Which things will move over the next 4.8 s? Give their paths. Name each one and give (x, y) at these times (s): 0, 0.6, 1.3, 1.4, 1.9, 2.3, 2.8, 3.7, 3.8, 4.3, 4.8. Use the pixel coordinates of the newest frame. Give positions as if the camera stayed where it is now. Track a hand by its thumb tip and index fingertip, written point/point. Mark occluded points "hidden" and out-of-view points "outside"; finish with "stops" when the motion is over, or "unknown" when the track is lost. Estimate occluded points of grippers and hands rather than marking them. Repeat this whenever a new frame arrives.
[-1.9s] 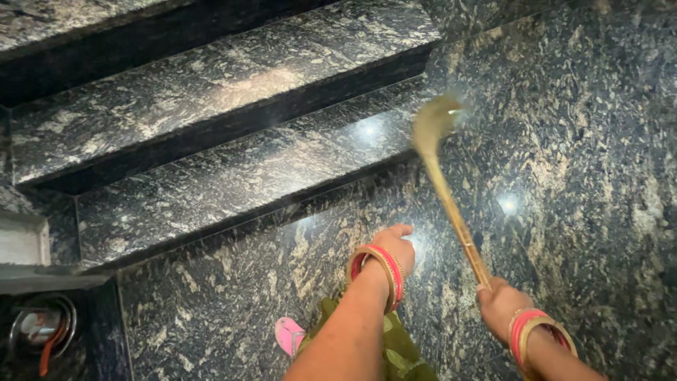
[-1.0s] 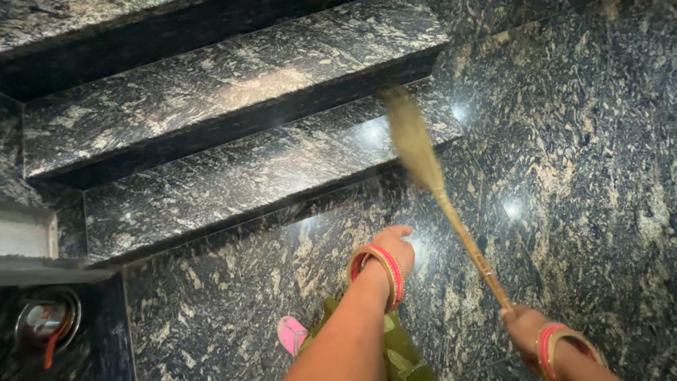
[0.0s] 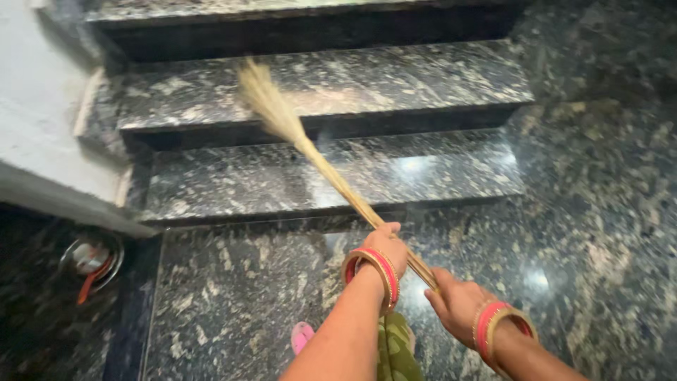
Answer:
grass broom with yellow grip: (344, 188) (219, 163) (287, 135) (292, 138) (205, 156) (227, 239) (256, 215) (229, 144) (219, 153) (275, 133) (386, 147)
left hand: (396, 237)/(397, 224) (263, 197)/(263, 185) (300, 186)/(302, 175) (305, 185)/(306, 176) (247, 203)/(226, 195) (246, 216)/(202, 213) (347, 215)/(311, 188) (290, 192)/(258, 181) (283, 191)/(252, 180) (291, 185)/(264, 171) (389, 181)/(364, 161)
right hand: (430, 293)/(435, 280) (277, 201)/(292, 205) (318, 181)/(322, 196) (329, 192)/(335, 205) (268, 193)/(278, 190) (342, 237)/(331, 227) (380, 234)/(364, 213) (309, 194)/(315, 188) (287, 187)/(294, 185) (314, 178)/(319, 191) (419, 216)/(417, 224)

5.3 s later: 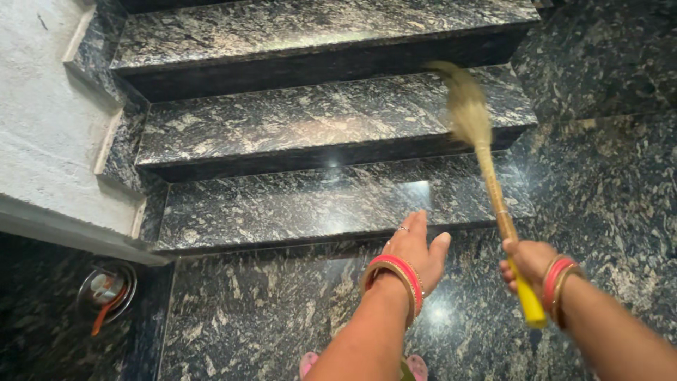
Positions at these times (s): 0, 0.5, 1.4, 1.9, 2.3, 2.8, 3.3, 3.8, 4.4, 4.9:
grass broom with yellow grip: (491, 180) (527, 191) (516, 264) (416, 259) (385, 263) (360, 268) (347, 227) (264, 237) (293, 254) (199, 268)
left hand: (443, 237)/(417, 211) (456, 251)/(431, 225) (458, 271)/(434, 246) (445, 286)/(424, 263) (435, 284)/(414, 262) (392, 279)/(374, 261) (333, 270)/(319, 256) (291, 272)/(278, 261) (286, 261)/(275, 254) (268, 268)/(255, 262)
right hand: (506, 245)/(504, 254) (515, 240)/(508, 255) (529, 330)/(533, 350) (483, 357)/(486, 345) (491, 361)/(490, 342) (456, 352)/(457, 338) (421, 291)/(426, 280) (331, 261)/(339, 258) (394, 304)/(395, 280) (292, 278)/(300, 273)

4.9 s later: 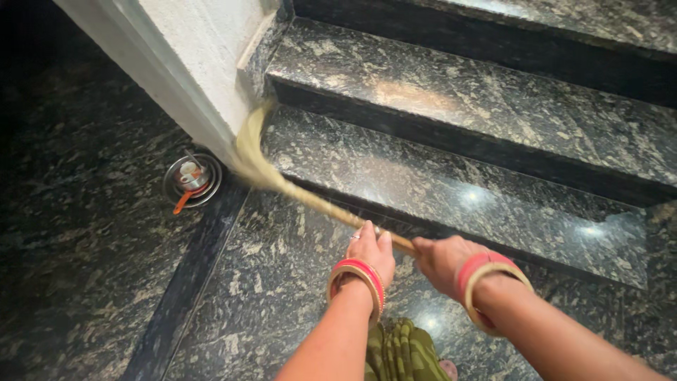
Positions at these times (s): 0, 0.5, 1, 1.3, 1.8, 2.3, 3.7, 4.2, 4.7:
grass broom with yellow grip: (323, 206) (446, 227) (367, 221) (369, 252) (398, 264) (457, 269) outside outside outside
left hand: (386, 234)/(366, 221) (424, 238)/(405, 223) (408, 246)/(388, 233) (416, 249)/(398, 234) (458, 273)/(437, 254) (515, 303)/(490, 279) (634, 377)/(597, 344) outside/(575, 355) outside
right hand: (421, 256)/(421, 253) (538, 327)/(541, 304) (447, 287)/(444, 270) (495, 347)/(491, 320) (487, 375)/(486, 369) outside outside outside outside

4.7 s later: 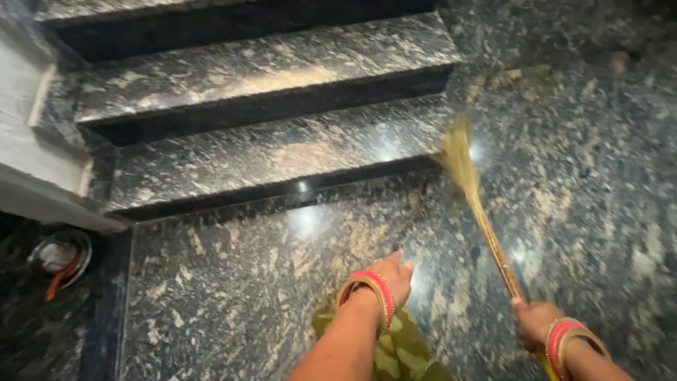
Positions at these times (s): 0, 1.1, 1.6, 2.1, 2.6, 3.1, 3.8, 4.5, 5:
grass broom with yellow grip: (491, 238) outside (629, 337) outside (673, 220) outside outside outside (638, 33)
left hand: (409, 261)/(394, 251) outside/(654, 368) outside outside outside outside outside outside outside/(672, 4)
right hand: (514, 299)/(520, 325) outside outside outside outside outside outside outside outside

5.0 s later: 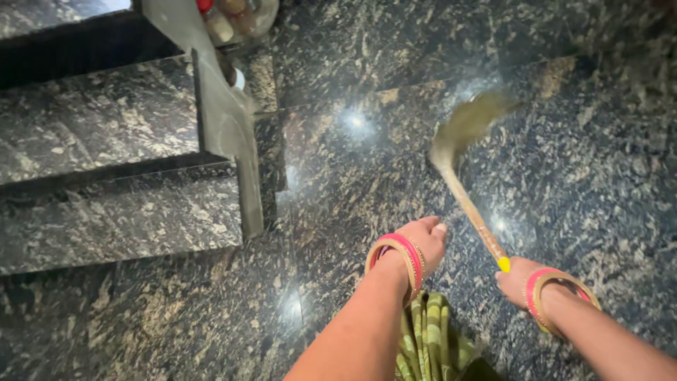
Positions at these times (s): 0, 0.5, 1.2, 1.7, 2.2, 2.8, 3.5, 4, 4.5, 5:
grass broom with yellow grip: (461, 196) (446, 124) (474, 31) (422, 6) (415, 31) (376, 45) (387, 40) (385, 41) (358, 38) (360, 52)
left hand: (442, 225)/(435, 218) (462, 130)/(455, 132) (462, 21)/(448, 32) (439, 16)/(429, 26) (421, 17)/(413, 25) (412, 33)/(406, 41) (416, 28)/(410, 36) (408, 35)/(405, 40) (408, 37)/(403, 40) (399, 49)/(396, 52)
right hand: (499, 275)/(511, 276) (550, 190)/(550, 181) (516, 65)/(528, 72) (469, 21)/(481, 19) (506, 54)/(500, 42) (442, 31)/(444, 31) (460, 26)/(461, 25) (486, 27)/(484, 25) (425, 23)/(429, 22) (442, 32)/(442, 32)

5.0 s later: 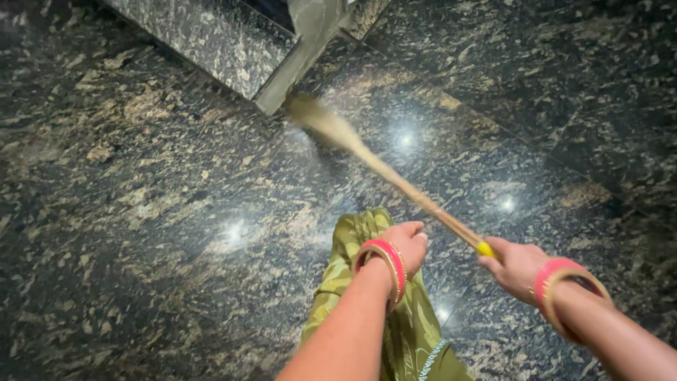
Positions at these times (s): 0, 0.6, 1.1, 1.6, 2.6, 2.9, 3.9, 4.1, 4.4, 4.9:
grass broom with yellow grip: (394, 178) (419, 156) (363, 168) (357, 175) (261, 155) (255, 103) (249, 44) (225, 81) (245, 139) (244, 58)
left hand: (424, 234)/(423, 224) (403, 217)/(404, 206) (375, 219)/(378, 209) (349, 200)/(355, 191) (270, 177)/(278, 180) (244, 161)/(255, 164) (225, 130)/(238, 132) (229, 124)/(237, 125) (228, 116)/(238, 119) (233, 61)/(243, 64)
right hand: (481, 258)/(484, 251) (464, 209)/(478, 213) (432, 225)/(440, 227) (400, 235)/(413, 247) (293, 222)/(293, 220) (273, 128)/(275, 128) (280, 82)/(288, 95) (295, 125)/(304, 114) (322, 119)/(326, 119) (300, 53)/(310, 58)

